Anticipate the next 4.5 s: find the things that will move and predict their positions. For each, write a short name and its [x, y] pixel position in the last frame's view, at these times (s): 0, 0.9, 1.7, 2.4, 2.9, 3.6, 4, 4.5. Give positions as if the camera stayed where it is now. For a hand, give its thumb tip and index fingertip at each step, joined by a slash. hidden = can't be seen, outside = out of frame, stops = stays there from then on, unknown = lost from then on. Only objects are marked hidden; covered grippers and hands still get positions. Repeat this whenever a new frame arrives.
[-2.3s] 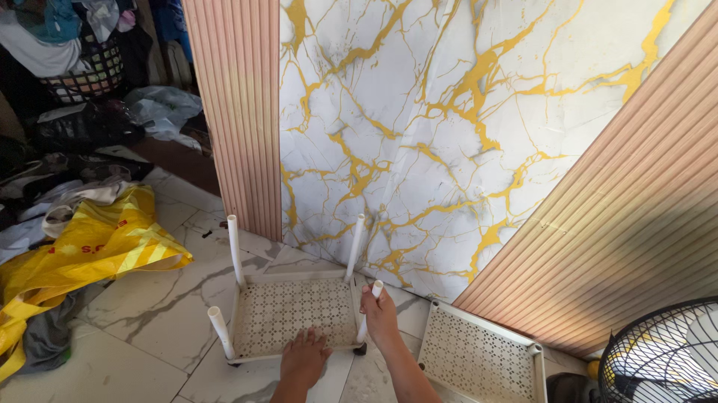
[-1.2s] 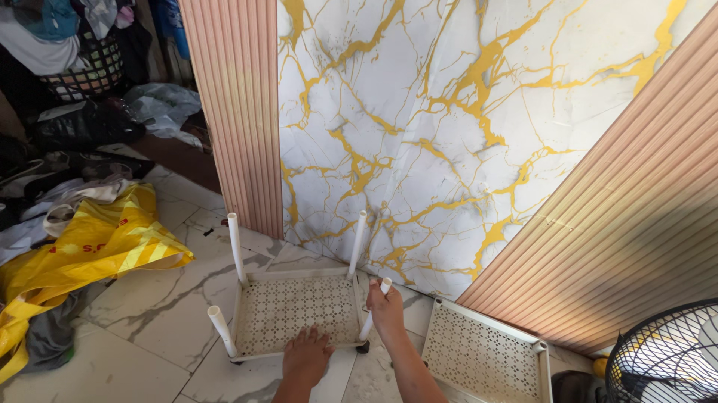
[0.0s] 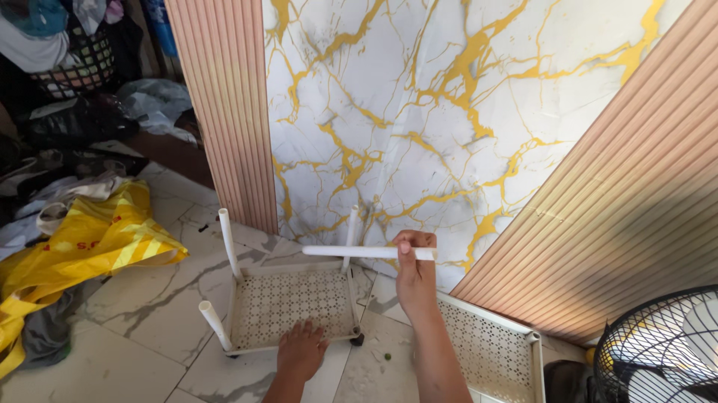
white perforated tray with black wheels: [294, 307] [310, 310] [321, 306] [323, 303] [314, 307] stops
white plastic tube: [369, 253] [476, 337] [460, 391] stops
white plastic tube: [217, 326] [217, 326] [217, 326] [246, 328] [252, 252] [382, 265] [474, 295] [442, 328]
left hand: [326, 341]/[320, 327] [304, 359]/[306, 346] [270, 338]/[256, 321] [272, 345]/[265, 329] [278, 341]/[258, 324] [277, 344]/[254, 323] stops
right hand: [404, 241]/[399, 242] [511, 315]/[540, 321] [252, 348]/[277, 296] [257, 305]/[259, 324] [282, 218]/[292, 244] [393, 241]/[402, 250] [463, 282]/[470, 281] [477, 333]/[466, 337]

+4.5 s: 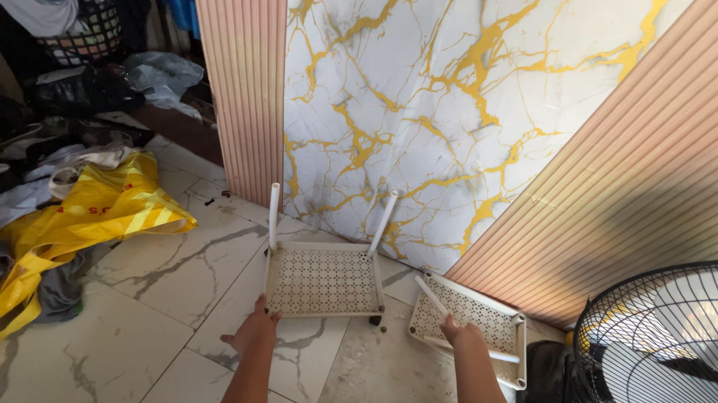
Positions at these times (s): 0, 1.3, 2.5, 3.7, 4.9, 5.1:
white perforated tray with black wheels: [323, 281] [302, 281] [313, 282] [312, 289] [286, 300] [286, 298]
white plastic tube: [440, 307] [445, 327] stops
white plastic tube: [274, 217] [274, 217] [332, 253] [445, 313] [453, 322] [453, 322]
left hand: [279, 314]/[257, 295] [278, 335]/[253, 334] [298, 336]/[270, 309] [305, 359]/[281, 361] [291, 377]/[293, 375] [261, 376]/[244, 370]
right hand: [471, 313]/[461, 317] [287, 322]/[292, 281] [370, 236]/[354, 253] [479, 335]/[460, 334] [352, 297]/[349, 288] [327, 312]/[326, 297]

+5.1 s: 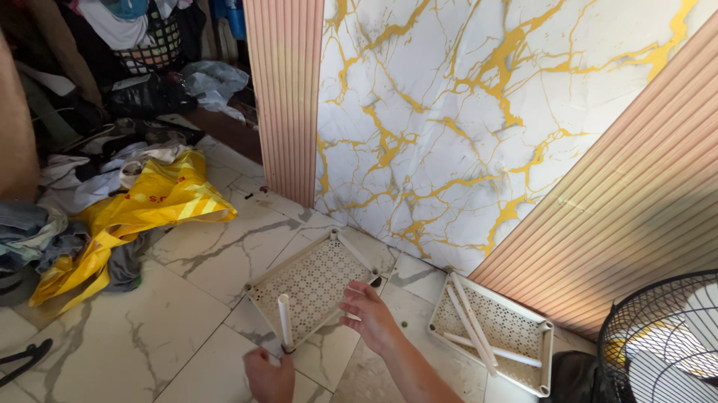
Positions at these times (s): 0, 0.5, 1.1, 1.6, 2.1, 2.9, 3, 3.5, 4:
white perforated tray with black wheels: [313, 287] [325, 262] [321, 265] [322, 267] [321, 267] [279, 277] [254, 281] [228, 290] [261, 278]
white perforated tray without wheels: [491, 334] [491, 334] [491, 334] [491, 334] [491, 334] [490, 338] [488, 337] [398, 322] [353, 301]
white plastic tube: [286, 321] [325, 290] [371, 241] [470, 278] [481, 319] [493, 323] stops
left hand: [286, 355]/[272, 348] [323, 320]/[317, 318] [330, 321]/[323, 316] [327, 324]/[319, 315] [326, 331]/[316, 318] [291, 338]/[283, 329] [272, 342]/[263, 334] [250, 349]/[240, 342] [279, 338]/[271, 328]
right hand: [350, 299]/[350, 286] [314, 289]/[319, 271] [376, 227]/[373, 226] [477, 269]/[483, 266] [480, 329]/[473, 326] [397, 308]/[417, 305] [400, 309]/[424, 300] [330, 342]/[332, 322] [321, 350]/[310, 335]

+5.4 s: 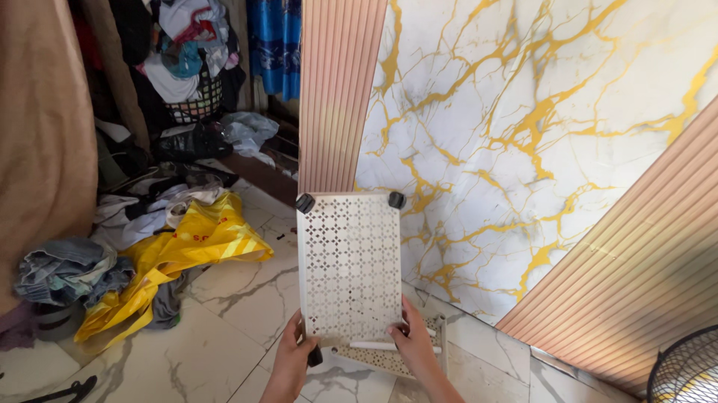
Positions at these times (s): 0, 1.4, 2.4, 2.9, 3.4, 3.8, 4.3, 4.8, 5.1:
white perforated tray with black wheels: [351, 269] [333, 286] [353, 283] [329, 257] [350, 260] [354, 266] [363, 269] [357, 300] [342, 288]
left hand: [315, 337]/[305, 309] [292, 316]/[269, 292] [278, 313]/[284, 316] [286, 323]/[285, 312] [303, 335]/[298, 309] [304, 339]/[298, 307] [308, 338]/[297, 306] [266, 312]/[286, 301] [297, 320]/[300, 305]
right hand: [389, 328]/[401, 294] [409, 314]/[423, 289] [429, 318]/[435, 314] [411, 318]/[432, 294] [419, 305]/[438, 285] [427, 298]/[447, 279] [433, 298]/[446, 286] [428, 304]/[435, 292] [421, 304]/[436, 285]

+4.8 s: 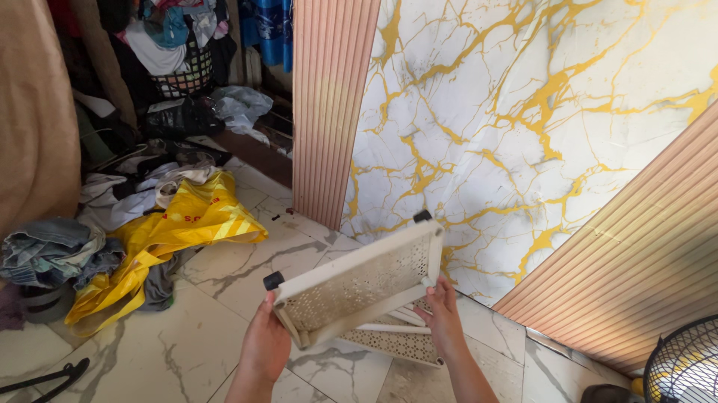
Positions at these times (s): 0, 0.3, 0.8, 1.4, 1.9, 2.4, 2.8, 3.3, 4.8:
white perforated tray with black wheels: [359, 285] [344, 273] [323, 258] [378, 289] [343, 259] [357, 256] [349, 256] [342, 250] [328, 254]
left hand: [266, 297]/[286, 286] [298, 306]/[301, 291] [347, 340]/[340, 301] [343, 319]/[359, 311] [344, 330]/[347, 316] [356, 340]/[358, 319] [355, 341]/[357, 319] [352, 338]/[353, 314] [347, 347]/[333, 308]
right hand: [431, 289]/[439, 277] [425, 289]/[440, 270] [365, 341]/[371, 305] [370, 339]/[360, 334] [434, 298]/[431, 291] [388, 346]/[391, 314] [377, 350]/[385, 326] [396, 345]/[397, 327] [361, 369]/[361, 351]

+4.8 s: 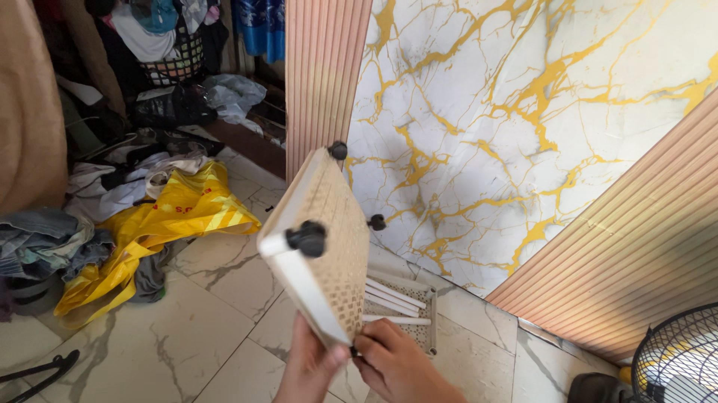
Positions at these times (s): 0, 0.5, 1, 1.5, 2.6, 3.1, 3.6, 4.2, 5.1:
white perforated tray with black wheels: [320, 246] [291, 252] [343, 242] [343, 309] [353, 261] [348, 257] [347, 244] [349, 230] [355, 244]
left hand: [339, 341]/[326, 301] [305, 311]/[307, 293] [354, 332]/[345, 321] [350, 319]/[348, 305] [376, 269]/[363, 269] [335, 288]/[336, 281] [340, 296]/[338, 292] [337, 297]/[341, 292] [364, 322]/[354, 282]
right hand: [354, 363]/[354, 345] [391, 326]/[392, 329] [404, 335]/[421, 287] [364, 313]/[362, 296] [373, 297]/[380, 269] [347, 300]/[350, 272] [349, 310]/[352, 291] [353, 308]/[356, 291] [349, 319]/[367, 290]

